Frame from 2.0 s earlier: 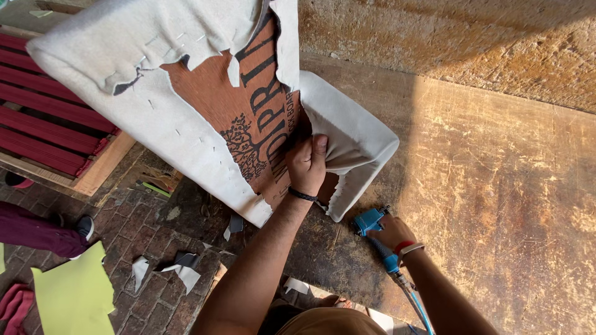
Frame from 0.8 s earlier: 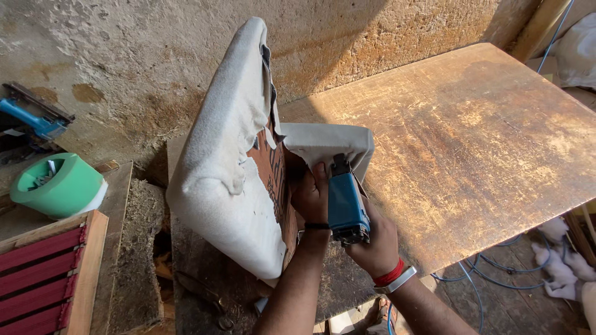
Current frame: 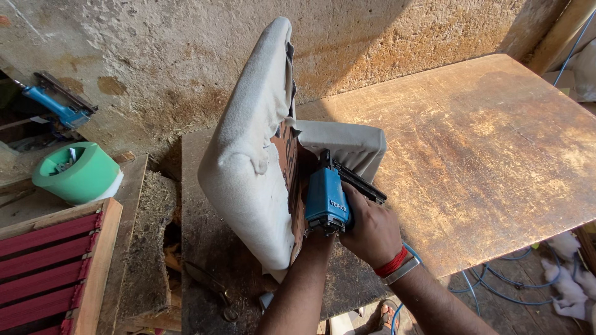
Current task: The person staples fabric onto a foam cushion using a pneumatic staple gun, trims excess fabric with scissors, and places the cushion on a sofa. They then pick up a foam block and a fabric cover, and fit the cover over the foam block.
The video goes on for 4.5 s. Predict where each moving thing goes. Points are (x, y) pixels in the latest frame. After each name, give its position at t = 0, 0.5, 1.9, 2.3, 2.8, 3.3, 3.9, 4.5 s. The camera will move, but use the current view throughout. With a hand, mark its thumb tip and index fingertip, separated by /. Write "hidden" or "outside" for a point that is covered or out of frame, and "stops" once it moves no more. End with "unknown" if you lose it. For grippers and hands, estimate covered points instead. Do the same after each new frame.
white upholstered armrest cushion: (265, 163) (259, 163) (227, 169) (228, 178) (306, 151) (317, 208) (320, 219) (320, 219)
blue pneumatic staple gun: (331, 197) (354, 204) (426, 209) (427, 214) stops
large metal scissors: (214, 290) (214, 290) (214, 290) (214, 290) (214, 290) (214, 290) (214, 290) (214, 273)
left hand: (337, 167)/(339, 172) (329, 166)/(330, 169) (326, 161)/(323, 167) (324, 154)/(320, 161) (353, 142)/(349, 158) (361, 209)/(357, 218) (270, 276)/(269, 279) (215, 295)/(208, 289)
right hand: (341, 225)/(344, 182) (361, 238)/(366, 194) (421, 224)/(419, 198) (354, 201)/(348, 175) (343, 222)/(336, 220) (379, 254)/(376, 259) (351, 258)/(347, 256) (330, 277)/(330, 276)

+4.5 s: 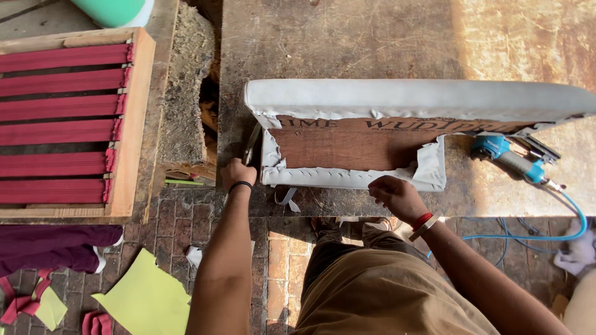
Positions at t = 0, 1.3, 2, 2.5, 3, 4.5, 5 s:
large metal scissors: (250, 151) (465, 236) (434, 216) (434, 195) (431, 196) (440, 191) (434, 153)
white fabric scrap: hidden (417, 161) (410, 164) (408, 171) (403, 175) (396, 172) (248, 178)
left hand: (247, 169)/(241, 161) (417, 173)/(404, 188) (416, 178)/(409, 176) (411, 184)/(409, 182) (401, 186)/(399, 187) (393, 180)/(393, 179) (279, 188)/(257, 189)
right hand: (372, 191)/(371, 190) (465, 266)/(461, 281) (442, 226)/(426, 239) (438, 215)/(428, 229) (438, 221)/(431, 237) (442, 217)/(449, 234) (455, 206)/(465, 215)

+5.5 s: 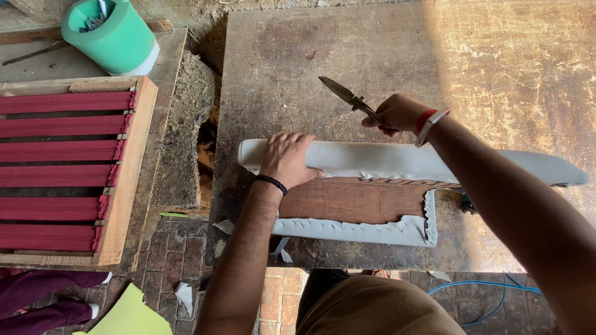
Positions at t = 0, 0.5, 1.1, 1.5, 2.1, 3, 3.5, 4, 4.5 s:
white upholstered armrest cushion: (382, 181) (377, 189) (377, 169) (345, 189) (331, 194) (325, 184) (257, 233) outside outside
large metal scissors: (354, 100) (350, 122) (349, 113) (349, 113) (349, 113) (349, 113) (349, 113) hidden hidden
left hand: (322, 175)/(311, 132) (327, 181)/(313, 153) (305, 166)/(305, 138) (265, 220)/(273, 205) (310, 220)/(285, 203) (311, 226)/(294, 222) (262, 323)/(262, 286) outside outside
right hand: (363, 123)/(382, 133) (362, 134)/(371, 128) (396, 163)/(389, 131) (360, 258)/(346, 209) (340, 212)/(339, 173) (322, 128)/(338, 125) (246, 194)/(250, 185) outside outside

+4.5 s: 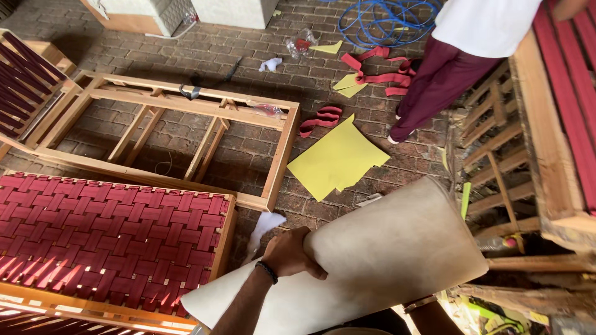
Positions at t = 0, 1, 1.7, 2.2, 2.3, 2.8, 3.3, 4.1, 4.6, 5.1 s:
white upholstered armrest cushion: (359, 265) (321, 25) outside outside outside outside outside outside outside outside
left hand: (323, 279)/(312, 243) (321, 27)/(305, 22) outside outside outside outside outside outside outside outside
right hand: (418, 235)/(389, 229) (362, 2)/outside outside outside outside outside outside outside outside outside

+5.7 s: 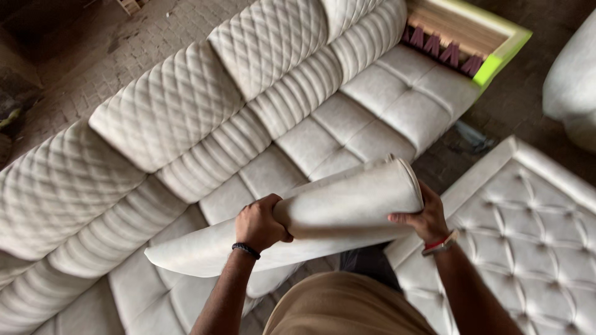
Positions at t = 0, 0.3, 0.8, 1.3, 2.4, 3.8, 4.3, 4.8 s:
white upholstered armrest cushion: (303, 216) (374, 154) (456, 117) (503, 61) (422, 56) (423, 31) (423, 31) hidden
left hand: (290, 239)/(282, 207) (364, 151)/(367, 123) (452, 74)/(471, 63) (499, 16)/outside (481, 93)/(471, 102) (473, 111)/(465, 117) (486, 163)/(478, 169) (442, 204)/(435, 210)
right hand: (387, 219)/(399, 180) (467, 159)/(483, 131) (531, 165)/(542, 151) (572, 68)/(571, 72) (469, 60)/(461, 74) (458, 31)/(456, 35) (413, 62)/(411, 67) (359, 130)/(359, 134)

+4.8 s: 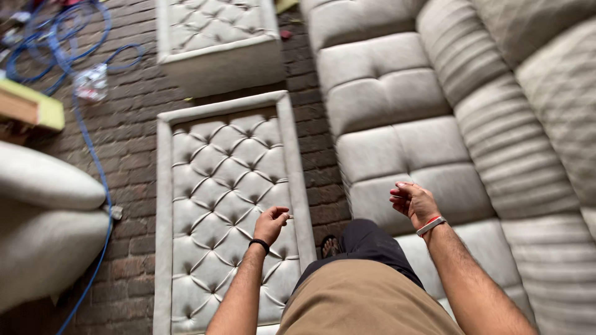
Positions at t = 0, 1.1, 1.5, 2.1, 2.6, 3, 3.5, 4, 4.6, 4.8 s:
left hand: (289, 212)/(289, 209) (233, 52)/(233, 53) (177, 38)/(178, 37) (83, 72)/(84, 72) (1, 64)/(3, 65) outside outside outside outside outside
right hand: (402, 183)/(398, 184) outside outside outside outside outside outside outside outside outside

